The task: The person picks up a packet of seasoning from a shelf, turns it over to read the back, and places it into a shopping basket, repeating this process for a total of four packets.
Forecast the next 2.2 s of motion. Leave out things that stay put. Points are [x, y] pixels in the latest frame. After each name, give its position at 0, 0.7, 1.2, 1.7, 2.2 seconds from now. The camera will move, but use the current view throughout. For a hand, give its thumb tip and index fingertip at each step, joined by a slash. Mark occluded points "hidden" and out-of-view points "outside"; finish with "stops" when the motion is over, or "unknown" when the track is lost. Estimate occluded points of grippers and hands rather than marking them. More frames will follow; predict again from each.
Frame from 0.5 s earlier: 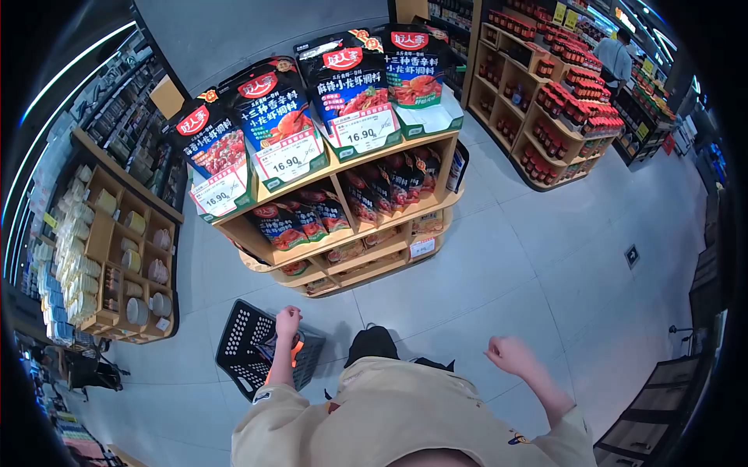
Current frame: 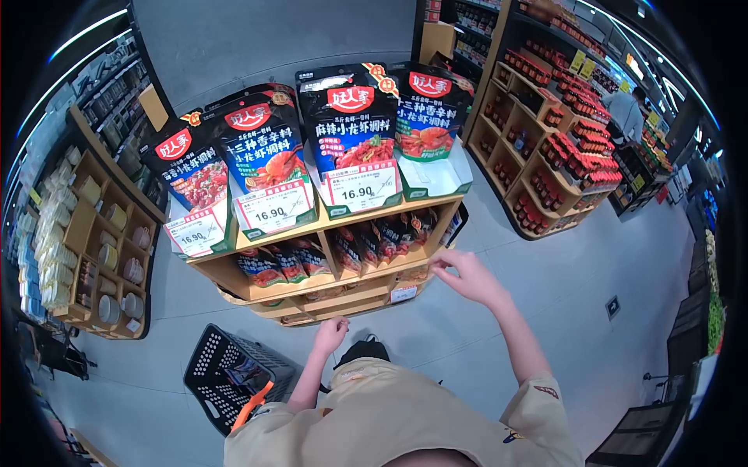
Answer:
black and blue spicy crayfish seasoning packet: [353, 128] [353, 126] [354, 102] [342, 147] [342, 167]
left hand: [344, 324]/[346, 324] [379, 264]/[381, 263] [368, 256]/[369, 250] [322, 236]/[324, 211] [325, 227]/[331, 212]
right hand: [437, 271]/[436, 263] [379, 133]/[379, 128] [384, 101]/[380, 105] [380, 120]/[371, 114] [378, 143]/[369, 143]

